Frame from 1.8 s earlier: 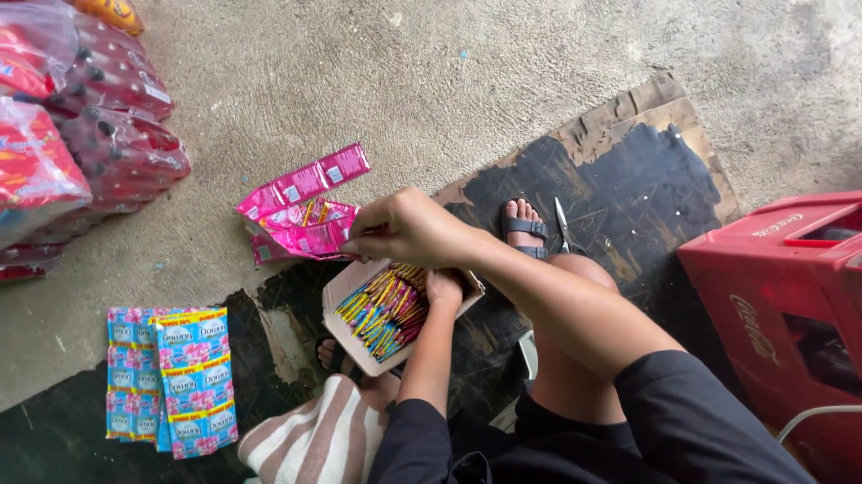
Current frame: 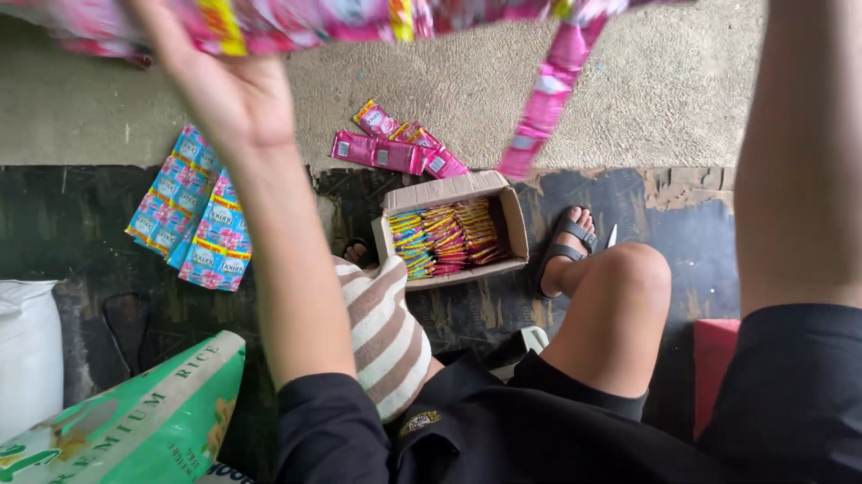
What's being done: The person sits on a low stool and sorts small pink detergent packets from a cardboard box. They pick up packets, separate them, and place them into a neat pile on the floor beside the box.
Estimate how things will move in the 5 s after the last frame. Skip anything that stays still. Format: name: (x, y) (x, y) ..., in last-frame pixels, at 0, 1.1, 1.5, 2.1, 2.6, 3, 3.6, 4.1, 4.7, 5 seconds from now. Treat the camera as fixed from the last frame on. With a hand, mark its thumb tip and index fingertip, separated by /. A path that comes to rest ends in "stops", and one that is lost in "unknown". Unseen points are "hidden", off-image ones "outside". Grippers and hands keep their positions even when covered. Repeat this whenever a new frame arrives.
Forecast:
long strip of pink detergent packets: (404, 16) (545, 104) (516, 112) (515, 114) (523, 116) (536, 110) (530, 117) stops
left hand: (174, 20)/outside (477, 177)/(478, 141) (481, 169)/(482, 167) (472, 166)/(478, 157) (471, 165)/(480, 172) (476, 160)/(477, 162) (475, 159)/(481, 165) (477, 167)/(484, 168) (467, 178)/(474, 186) (473, 166)/(481, 177)
right hand: (551, 50)/(553, 39) (510, 152)/(504, 152) (501, 159)/(495, 158) (496, 161)/(486, 153) (494, 161)/(495, 165) (496, 154)/(490, 161) (499, 163)/(491, 169) (496, 163)/(492, 167) (496, 172)/(503, 178) (500, 163)/(501, 170)

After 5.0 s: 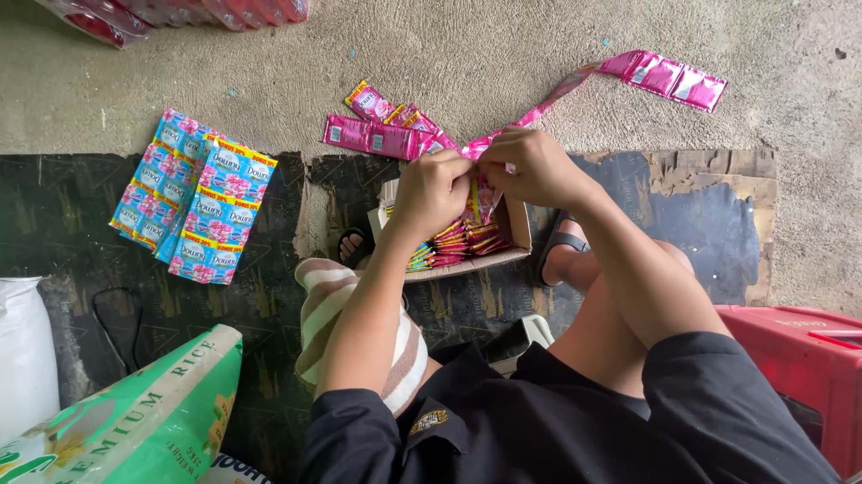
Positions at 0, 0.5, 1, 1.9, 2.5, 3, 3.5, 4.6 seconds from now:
long strip of pink detergent packets: (525, 118) (522, 119) (525, 112) (527, 114) (524, 89) (500, 124) (523, 123) (520, 129)
left hand: (461, 171)/(470, 183) (469, 159)/(478, 162) (472, 156)/(478, 159) (472, 169)/(479, 168) (458, 141)/(446, 151) (454, 146)/(436, 156) (476, 194)/(479, 193) (465, 184)/(474, 183)
right hand: (490, 169)/(491, 176) (488, 160)/(479, 164) (493, 149)/(484, 155) (496, 170)/(487, 158) (491, 141)/(487, 105) (495, 151)/(504, 135) (495, 200)/(481, 184) (486, 182)/(480, 180)

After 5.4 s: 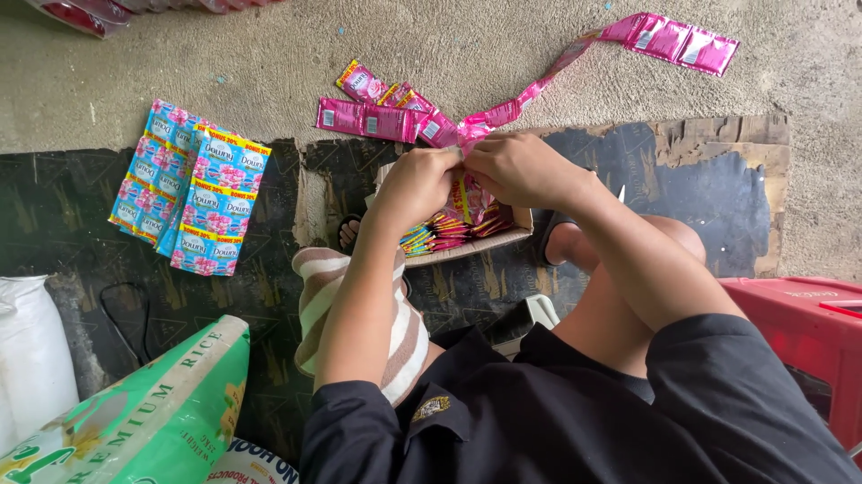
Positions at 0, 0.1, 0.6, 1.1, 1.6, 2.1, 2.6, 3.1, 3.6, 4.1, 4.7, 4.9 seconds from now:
long strip of pink detergent packets: (510, 109) (511, 108) (513, 108) (507, 106) (491, 112) (492, 111) (505, 109) (500, 111) (498, 111) (517, 101) (483, 135) (485, 128)
left hand: (444, 168)/(455, 179) (442, 169)/(453, 178) (457, 147)/(467, 155) (479, 142)/(479, 133) (466, 156)/(471, 156) (462, 157)/(467, 154) (452, 163)/(464, 156) (444, 174)/(457, 166) (471, 153)/(469, 141) (473, 133)/(475, 131) (478, 189)/(475, 190) (481, 191)/(475, 198)
right hand: (473, 169)/(480, 171) (471, 168)/(479, 169) (481, 150)/(478, 159) (489, 130)/(481, 135) (488, 157)/(484, 152) (489, 158)/(477, 150) (481, 157)/(473, 150) (476, 163)/(479, 161) (483, 146)/(476, 151) (487, 123)/(479, 132) (492, 200)/(499, 195) (486, 204)/(510, 200)

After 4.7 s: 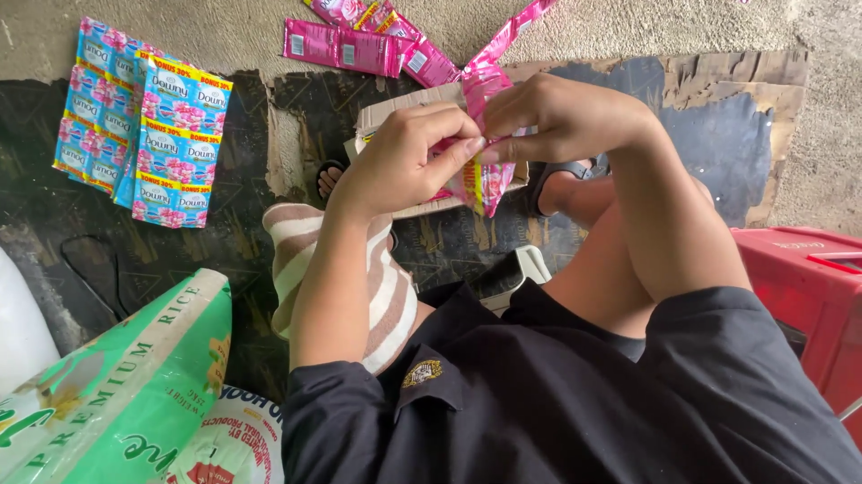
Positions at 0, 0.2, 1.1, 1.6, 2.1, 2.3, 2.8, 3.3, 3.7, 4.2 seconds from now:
left hand: (478, 151)/(474, 153) (482, 155)/(474, 165) (475, 191)/(452, 192) (470, 178)/(468, 175) (469, 180)/(422, 173) (471, 170)/(428, 170) (468, 200)/(454, 191) (485, 207)/(464, 200) (487, 206)/(467, 202) (479, 197)/(456, 189)
right hand: (493, 165)/(501, 157) (488, 172)/(517, 167) (499, 194)/(493, 175) (494, 173)/(526, 170) (504, 173)/(509, 157) (504, 162)/(504, 148) (499, 196)/(500, 167) (503, 195)/(498, 188) (504, 194)/(510, 190) (498, 192)/(490, 182)

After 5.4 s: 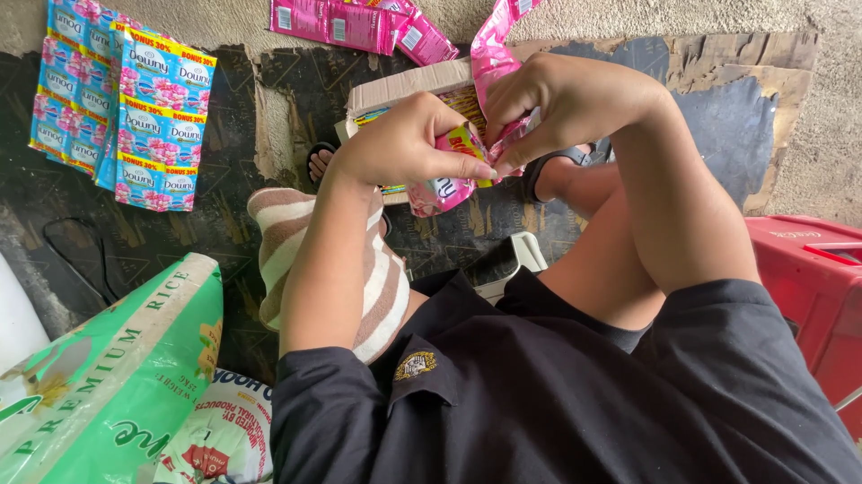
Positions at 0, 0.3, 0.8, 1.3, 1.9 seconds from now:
left hand: (485, 181)/(462, 176) (488, 185)/(484, 180) (482, 198)/(480, 176) (471, 179)/(465, 166) (473, 170)/(478, 162)

